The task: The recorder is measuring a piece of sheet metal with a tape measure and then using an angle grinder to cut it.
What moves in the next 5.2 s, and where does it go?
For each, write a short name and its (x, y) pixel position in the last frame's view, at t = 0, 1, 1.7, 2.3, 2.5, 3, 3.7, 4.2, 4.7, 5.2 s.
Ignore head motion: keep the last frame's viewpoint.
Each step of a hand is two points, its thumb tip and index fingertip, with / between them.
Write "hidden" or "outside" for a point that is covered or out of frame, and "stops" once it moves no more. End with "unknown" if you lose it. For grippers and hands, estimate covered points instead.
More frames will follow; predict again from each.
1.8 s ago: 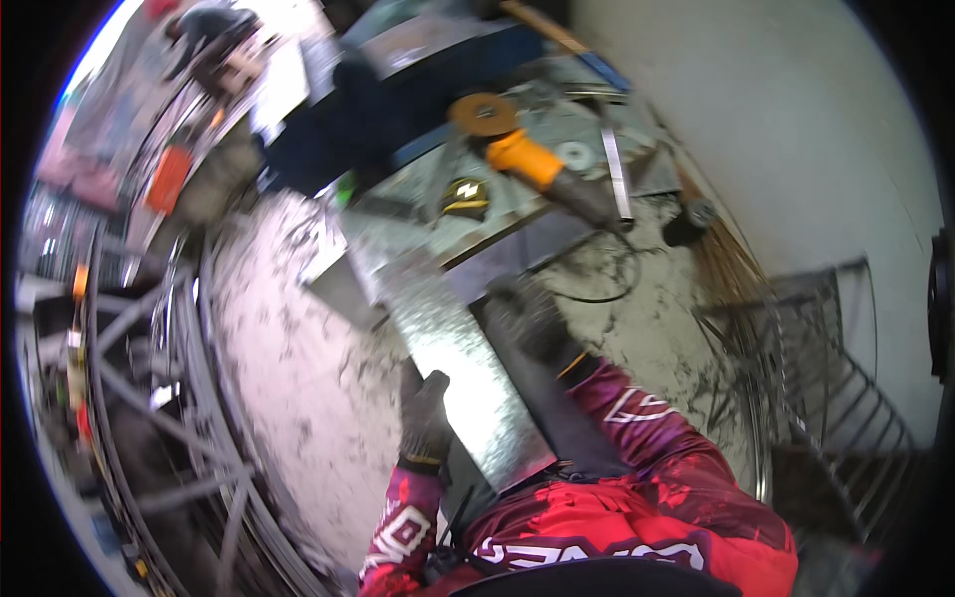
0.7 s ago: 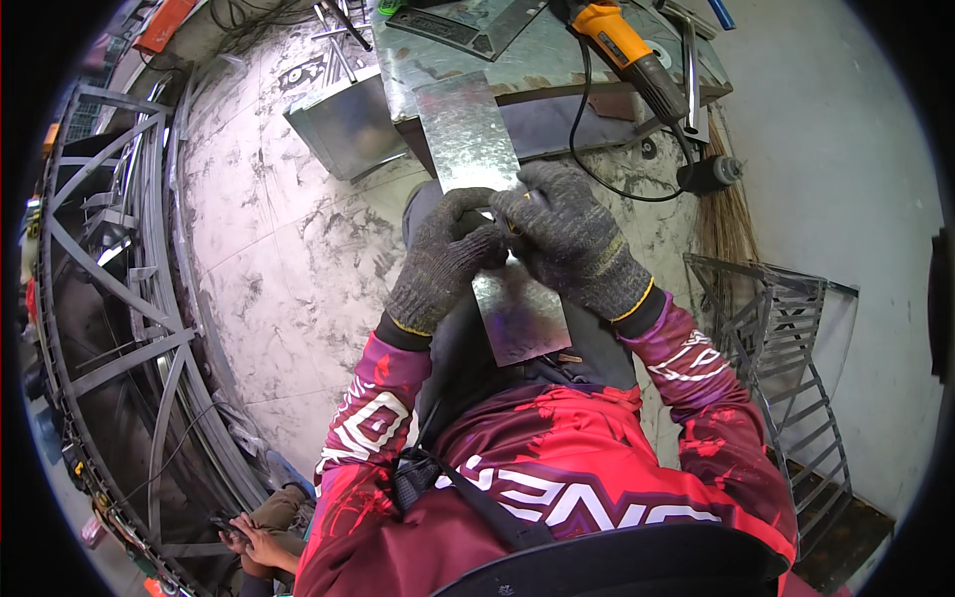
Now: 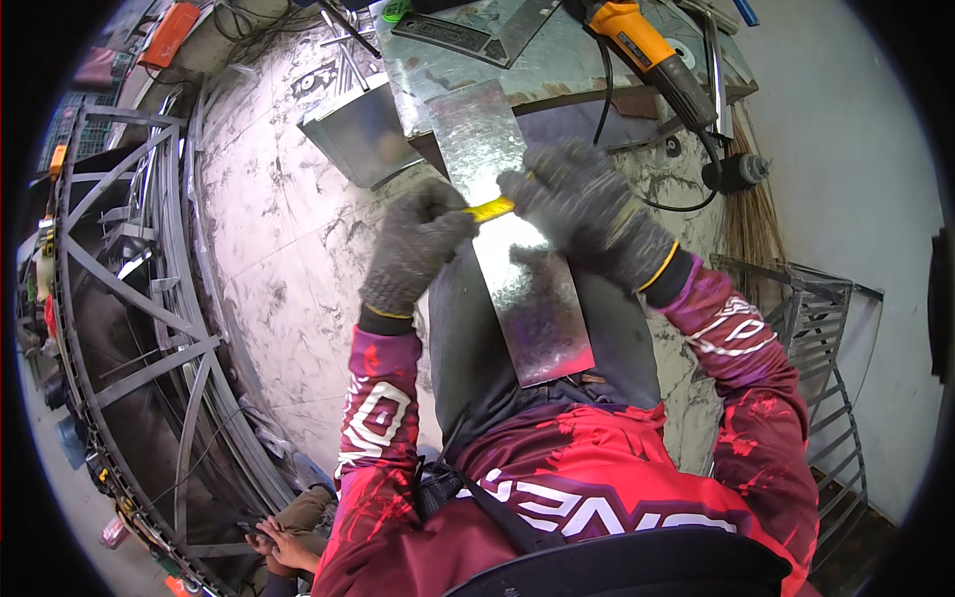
shiny rectangular sheet metal strip: (510, 234) (509, 230) (506, 226) (507, 225) (506, 226) (512, 224) (523, 230) (511, 264) (489, 285) (499, 278)
black and yellow tape measure: (525, 199) (572, 176) (573, 184) (580, 188) (581, 185) (587, 186) (561, 155) (548, 169) (519, 218) (531, 206)
left hand: (468, 216)/(463, 213) (455, 210)/(454, 198) (455, 218)/(452, 204) (462, 213)/(455, 202) (462, 213)/(456, 202) (467, 214)/(460, 205) (472, 180)/(465, 167) (449, 200)/(451, 184) (433, 248)/(441, 239) (445, 227)/(437, 215)
right hand: (540, 209)/(509, 178) (574, 184)/(551, 161) (578, 202)/(571, 155) (562, 208)/(574, 171) (565, 199)/(583, 160) (575, 186)/(588, 155) (578, 160)/(576, 125) (543, 181)/(539, 148) (514, 231)/(520, 182) (515, 233)/(532, 177)

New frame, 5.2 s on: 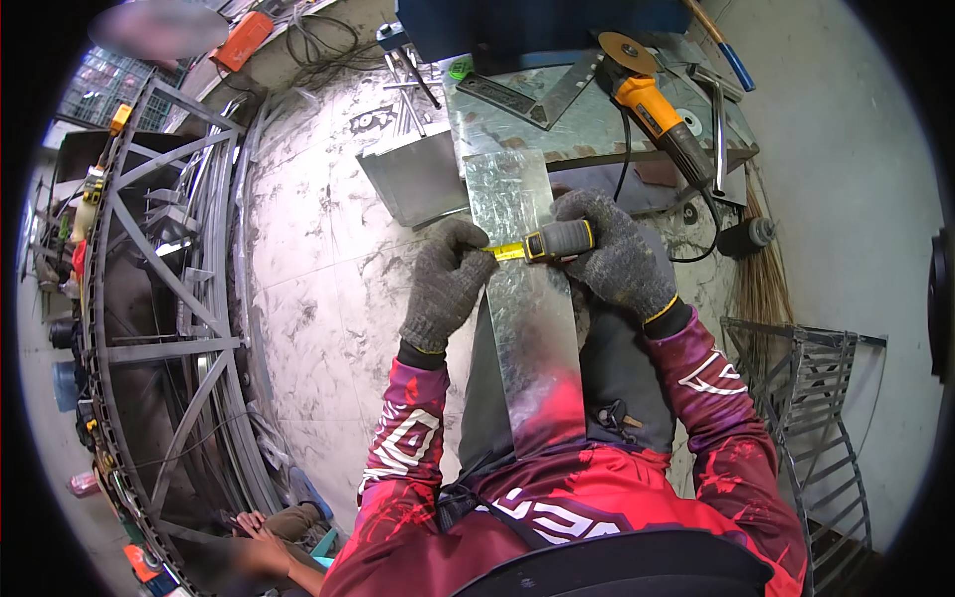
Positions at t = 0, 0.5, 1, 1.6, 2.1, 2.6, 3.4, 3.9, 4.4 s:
shiny rectangular sheet metal strip: (528, 298) (500, 285) (508, 289) (510, 279) (505, 279) (497, 268) (479, 251) (475, 259) (484, 257)
black and yellow tape measure: (561, 240) (502, 215) (528, 210) (534, 197) (562, 154) (548, 150) (582, 150) stops
left hand: (487, 253)/(481, 242) (453, 219)/(430, 177) (471, 216)/(442, 167) (469, 198)/(454, 137) (443, 176)/(448, 154) (428, 161)/(434, 151) (401, 159)/(395, 164) (389, 172)/(376, 164) (411, 166)/(399, 160)
right hand: (545, 262)/(563, 217) (517, 228)/(514, 190) (522, 235)/(529, 190) (533, 230)/(539, 176) (560, 179)/(566, 133) (540, 180)/(555, 131) (566, 161)/(594, 123) (563, 166)/(599, 122) (569, 156)/(598, 122)

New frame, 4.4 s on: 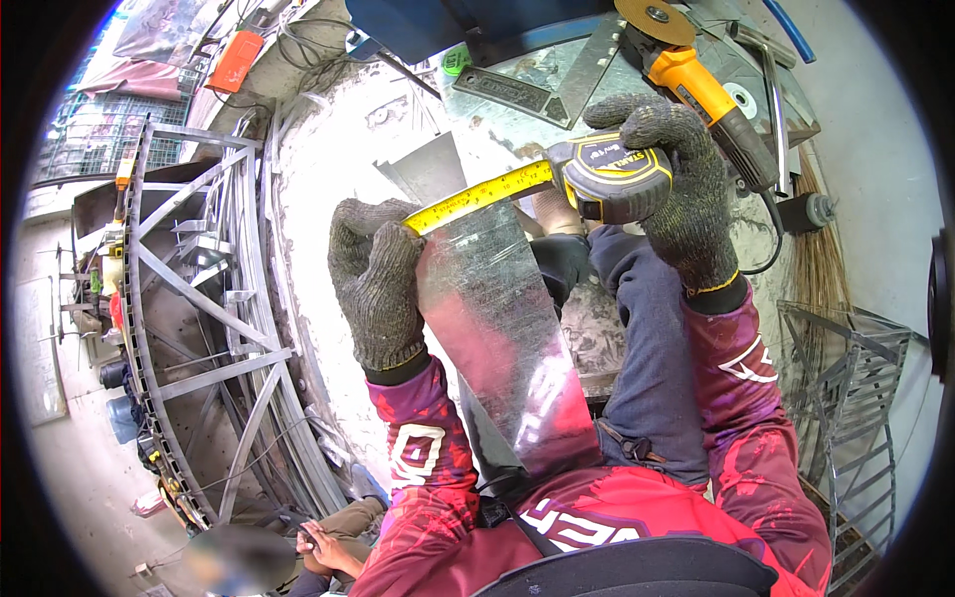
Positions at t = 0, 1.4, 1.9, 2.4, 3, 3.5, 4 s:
shiny rectangular sheet metal strip: (501, 319) (530, 332) (524, 344) stops
black and yellow tape measure: (613, 178) (593, 174) (609, 321) (599, 318) stops
left hand: (403, 223)/(387, 218) (453, 209)/(434, 181) (490, 344)/(476, 288) (492, 348)/(486, 340) (491, 349)/(484, 346) (494, 345)/(486, 342) (490, 341)/(483, 342)
right hand: (593, 187)/(627, 137) (610, 179)/(604, 147) (617, 324)/(616, 293) (612, 313)/(591, 288) (626, 316)/(593, 292) (627, 320)/(591, 294) (628, 318)/(596, 287)

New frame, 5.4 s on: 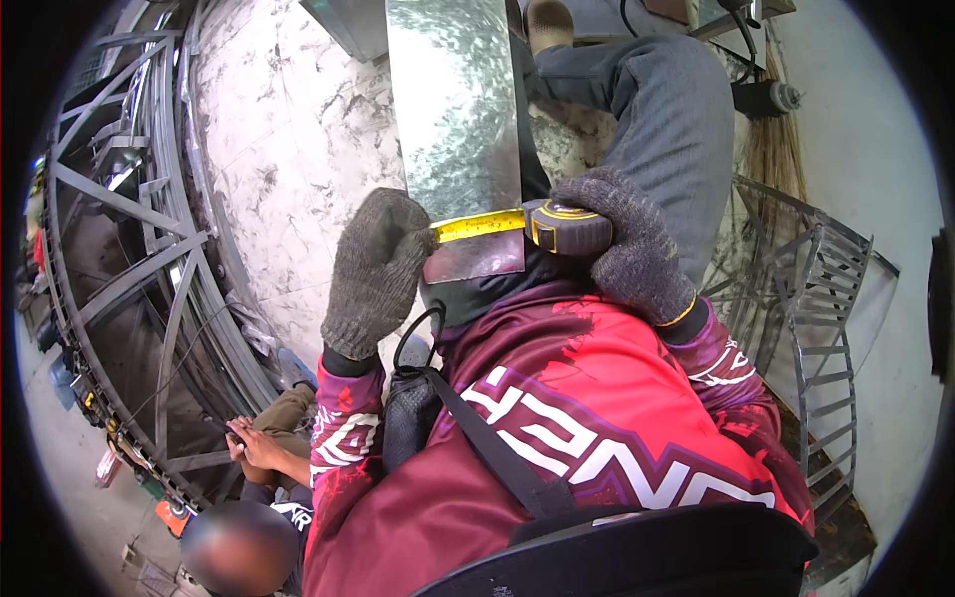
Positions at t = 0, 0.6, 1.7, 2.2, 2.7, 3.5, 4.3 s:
shiny rectangular sheet metal strip: (458, 112) (468, 93) (465, 91) (449, 89) (445, 88) (438, 83) (430, 80)
black and yellow tape measure: (569, 228) (585, 238) (574, 230) (587, 232) (584, 231) (584, 226) (578, 220)
left hand: (427, 231)/(421, 233) (438, 229)/(430, 225) (424, 224)/(418, 191) (433, 231)/(427, 219) (433, 230)/(425, 218) stops

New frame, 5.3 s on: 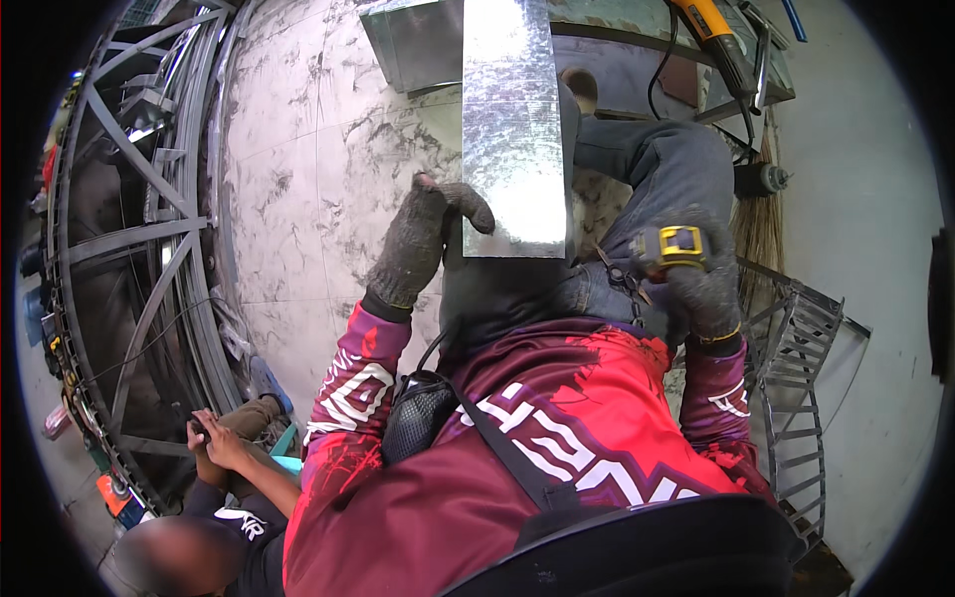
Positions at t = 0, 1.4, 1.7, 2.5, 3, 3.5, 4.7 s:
shiny rectangular sheet metal strip: (512, 119) outside outside hidden hidden outside hidden
black and yellow tape measure: (677, 248) (624, 9) stops
orange and black angle grinder: (707, 24) (707, 24) (707, 24) (707, 24) (707, 24) (707, 24) (737, 27)
left hand: (435, 175)/(479, 227) outside unknown
right hand: (649, 273)/(663, 221) (617, 111)/(620, 73) outside unknown

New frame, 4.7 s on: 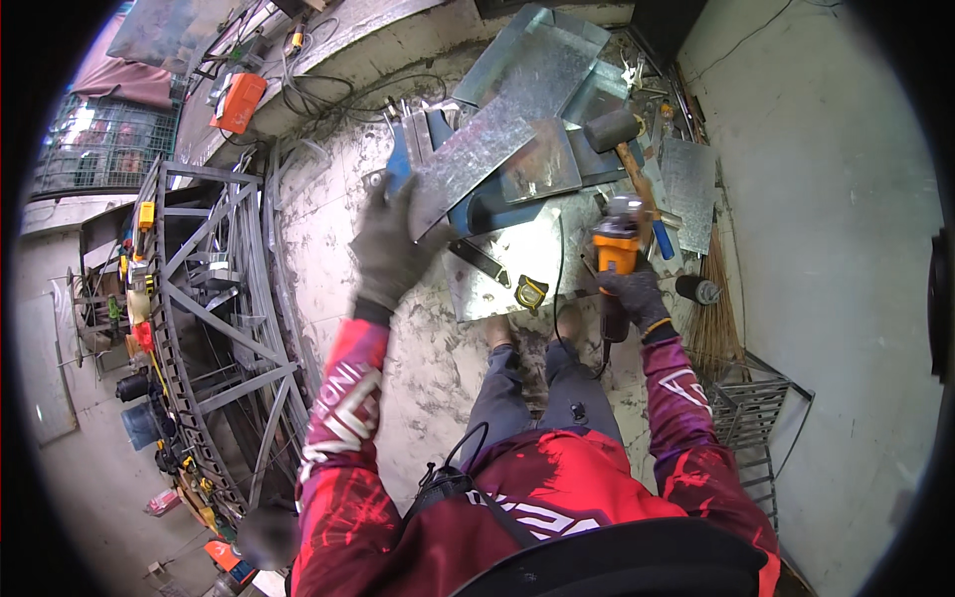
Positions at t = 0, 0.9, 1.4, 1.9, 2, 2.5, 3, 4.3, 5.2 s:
shiny rectangular sheet metal strip: (469, 161) (443, 180) (443, 180) (427, 200) (424, 202) (426, 201) (426, 200) (438, 162) (455, 158)
orange and black angle grinder: (616, 261) (708, 236) (668, 210) (618, 196) (606, 180) (599, 157) (606, 163) (627, 245) (558, 148)
left hand: (454, 237)/(428, 184) (687, 328)/(671, 246) (622, 289)/(620, 245) (521, 219)/(520, 170) (519, 223)/(518, 171) (518, 228)/(516, 172) (517, 229)/(516, 173) (424, 148)/(423, 142) (440, 151)/(430, 152)
right hand: (599, 275)/(609, 254) (742, 225)/(742, 191) (667, 195)/(675, 167) (602, 201)/(629, 139) (587, 189)/(612, 126) (580, 166)/(601, 114) (592, 176)/(611, 119) (612, 243)/(640, 205) (535, 173)/(577, 110)

